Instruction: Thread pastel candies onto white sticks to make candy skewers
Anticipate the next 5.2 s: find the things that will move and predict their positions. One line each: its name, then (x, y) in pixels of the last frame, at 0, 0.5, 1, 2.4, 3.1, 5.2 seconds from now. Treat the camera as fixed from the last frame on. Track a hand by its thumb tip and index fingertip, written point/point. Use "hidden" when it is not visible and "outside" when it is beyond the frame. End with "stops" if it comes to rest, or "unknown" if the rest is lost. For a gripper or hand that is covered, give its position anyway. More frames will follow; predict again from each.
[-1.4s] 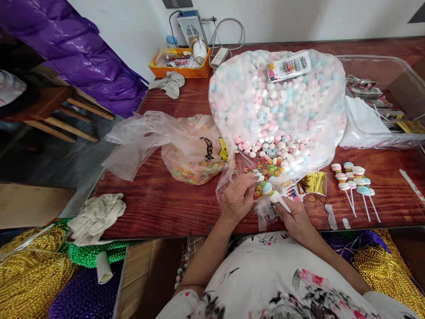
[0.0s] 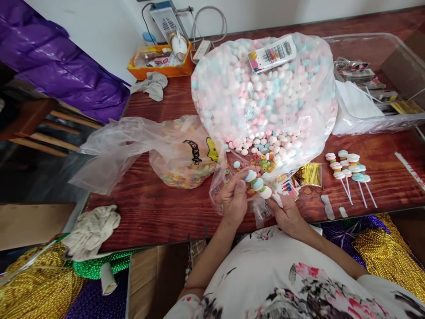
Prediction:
candy skewer with white, green and blue candies: (261, 188) (312, 180) (348, 169) hidden (346, 167) (346, 167)
pale blue candy: (250, 176) (311, 167) (347, 161) hidden hidden hidden
bunch of white sticks: (277, 199) (336, 199) (364, 189) (363, 156) (330, 184) outside
packet of gold twist ties: (310, 175) (310, 175) (310, 175) (325, 169) (308, 177) (424, 98)
left hand: (243, 180)/(250, 169) (282, 175)/(284, 160) (309, 179)/(314, 184) (297, 181)/(301, 185) (317, 167)/(314, 162) (293, 190)/(300, 190)
right hand: (270, 200)/(273, 212) (315, 195)/(312, 205) (363, 192)/(355, 182) (334, 164)/(334, 167) (325, 178)/(319, 178) outside

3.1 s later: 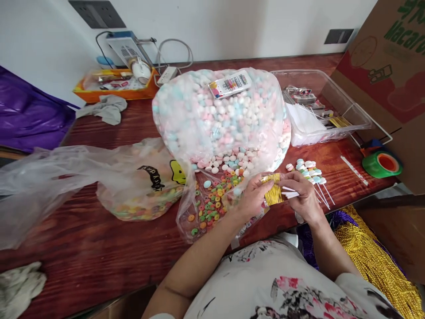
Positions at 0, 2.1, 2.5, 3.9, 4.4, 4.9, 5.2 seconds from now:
bunch of white sticks: (290, 193) (379, 97) (318, 192) (299, 186) (290, 189) (293, 192) (300, 190)
packet of gold twist ties: (272, 190) (343, 119) (340, 121) stops
clear packet of colourful printed labels: (251, 215) (256, 202) (254, 211) stops
blue and pink candy: hidden hidden hidden hidden hidden (213, 181) (209, 194)
left hand: (277, 180)/(276, 175) (260, 204)/(266, 203) (209, 207)/(207, 202) (209, 181)/(213, 177) (224, 175)/(229, 176) (210, 186)/(213, 180) (213, 198)/(210, 188)
right hand: (285, 188)/(281, 189) (360, 112)/(357, 124) (302, 192)/(297, 194) (288, 191)/(280, 182) (285, 195)/(278, 181) (285, 194)/(278, 179) (282, 194)/(278, 193)

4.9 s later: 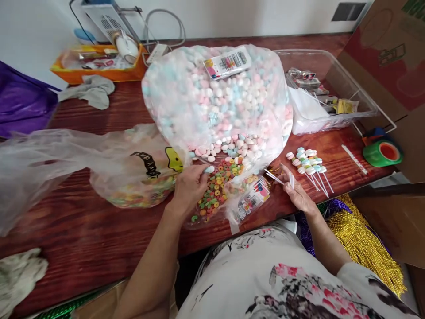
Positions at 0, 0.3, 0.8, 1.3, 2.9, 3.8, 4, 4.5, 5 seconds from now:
bunch of white sticks: (292, 180) (298, 178) (295, 183) (299, 187) (256, 207) (265, 207) (267, 207) (287, 183) (272, 201)
white skewer stick: (274, 176) (274, 176) (273, 180) (269, 184) (239, 200) (231, 204) (240, 205) (264, 183) (250, 195)
blue and pink candy: (210, 169) (207, 182) (215, 192) (211, 165) (222, 191) (224, 192) (230, 189) (265, 183) (252, 197)
left hand: (207, 174)/(210, 168) (211, 186)/(207, 176) (219, 195)/(213, 187) (216, 166)/(216, 160) (220, 197)/(223, 191) (225, 201)/(225, 188) (232, 200)/(233, 191) (195, 205)/(199, 202) (195, 192)/(198, 192)
right hand: (284, 181)/(277, 167) (281, 182)/(277, 181) (277, 191)/(282, 194) (276, 193)/(275, 198) (249, 213)/(240, 210) unknown

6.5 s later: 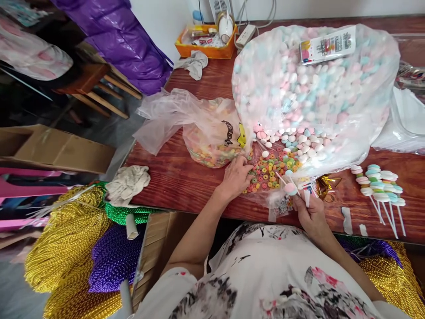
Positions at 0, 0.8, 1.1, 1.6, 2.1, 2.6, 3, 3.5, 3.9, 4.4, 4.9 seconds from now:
bunch of white sticks: (307, 198) (287, 204) (284, 203) (287, 205) (292, 204) (290, 205) (294, 202) (293, 202) (294, 222) (288, 229) (271, 186)
white skewer stick: (287, 185) (272, 191) (274, 191) (275, 192) (271, 195) (272, 193) (272, 192) (272, 191) (272, 198) (274, 202) (260, 174)
blue and pink candy: (291, 189) (278, 195) (280, 195) (279, 196) (273, 199) (276, 197) (276, 196) (277, 194) (277, 202) (281, 204) (265, 179)
green candy ring: hidden (259, 179) (264, 183) (265, 181) (266, 181) (262, 181) (261, 180) (260, 179) (262, 185) (259, 193) (259, 176)
left hand: (253, 175)/(253, 171) (262, 184)/(258, 176) (265, 187)/(262, 183) (266, 186)/(266, 184) (266, 182)/(263, 181) (260, 181)/(258, 175) (259, 178)/(257, 169) (263, 184)/(257, 176) (261, 190)/(255, 177) (262, 198)/(259, 184) (258, 179)/(254, 156)
right hand: (295, 198)/(296, 209) (288, 206)/(284, 212) (292, 208)/(285, 210) (286, 208)/(284, 215) (277, 207)/(277, 216) (282, 205)/(281, 213) (280, 203)/(282, 214) (282, 204)/(281, 213) (286, 210)/(277, 207) (294, 215)/(282, 212) (273, 189)/(269, 193)

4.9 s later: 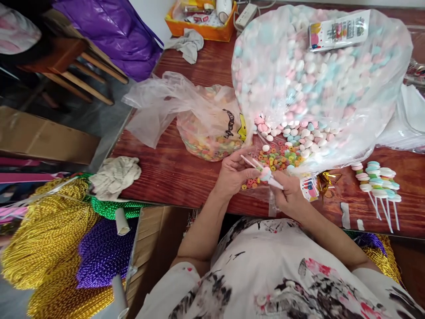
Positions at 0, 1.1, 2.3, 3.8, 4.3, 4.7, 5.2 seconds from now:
bunch of white sticks: (272, 182) (313, 185) (328, 193) (302, 196) (300, 198) (305, 198) (308, 191)
white skewer stick: (261, 169) (285, 180) (303, 181) (281, 184) (282, 183) (285, 183) (291, 185)
blue and pink candy: (266, 175) (291, 185) (306, 186) (287, 189) (287, 188) (287, 188) (290, 186)
green candy ring: (260, 171) (284, 179) (301, 180) (280, 184) (281, 183) (280, 182) (295, 180)
white and blue candy: hidden hidden (276, 146) (267, 164) (275, 167) (279, 170) (293, 175)
left hand: (260, 175)/(255, 149) (250, 172)/(254, 167) (274, 145)/(277, 144) (270, 169)/(262, 157) (274, 174)/(274, 171) (272, 180)/(283, 177) (282, 191)/(297, 182)
right hand: (274, 185)/(269, 189) (294, 189)/(294, 201) (309, 192)/(309, 203) (292, 197)/(292, 208) (292, 198)/(293, 210) (293, 196)/(293, 210) (291, 191)/(289, 202)

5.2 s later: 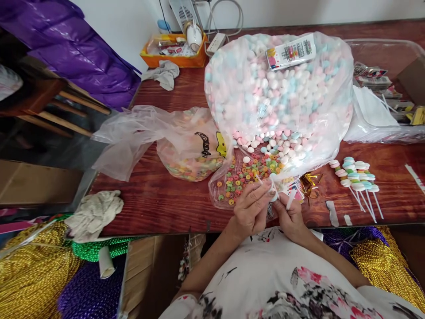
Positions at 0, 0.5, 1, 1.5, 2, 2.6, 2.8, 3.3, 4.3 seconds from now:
bunch of white sticks: (291, 198) (316, 196) (301, 197) (289, 205) (283, 208) (294, 204) (292, 209) (294, 209) (336, 199)
white skewer stick: (273, 195) (291, 184) (281, 187) (269, 194) (268, 195) (270, 197) (268, 201) (269, 200) (311, 186)
blue and pink candy: (274, 196) (294, 189) (285, 192) (274, 198) (273, 199) (275, 201) (273, 204) (275, 203) (315, 190)
green candy ring: (277, 189) (291, 185) (280, 187) (268, 194) (268, 195) (270, 197) (268, 201) (270, 201) (311, 186)
white and blue candy: (271, 186) (286, 180) (276, 181) (263, 190) (263, 191) (265, 192) (262, 197) (266, 198) (308, 181)
orange candy ring: hidden hidden hidden (251, 181) (255, 186) (257, 187) (253, 192) (260, 195) (305, 179)
left hand: (263, 203)/(273, 193) (254, 159)/(259, 159) (250, 163)/(254, 163) (254, 186)/(245, 185) (257, 192)/(250, 184) (248, 196)/(245, 190) (248, 193)/(243, 186) (261, 200)/(256, 178) (259, 147)/(261, 148)
right hand: (275, 201)/(275, 211) (295, 196)/(297, 208) (289, 198)/(292, 210) (279, 205)/(279, 214) (283, 207)/(280, 214) (279, 207)/(283, 220) (279, 209)/(283, 222) (279, 209)/(280, 220) (314, 196)/(312, 206)

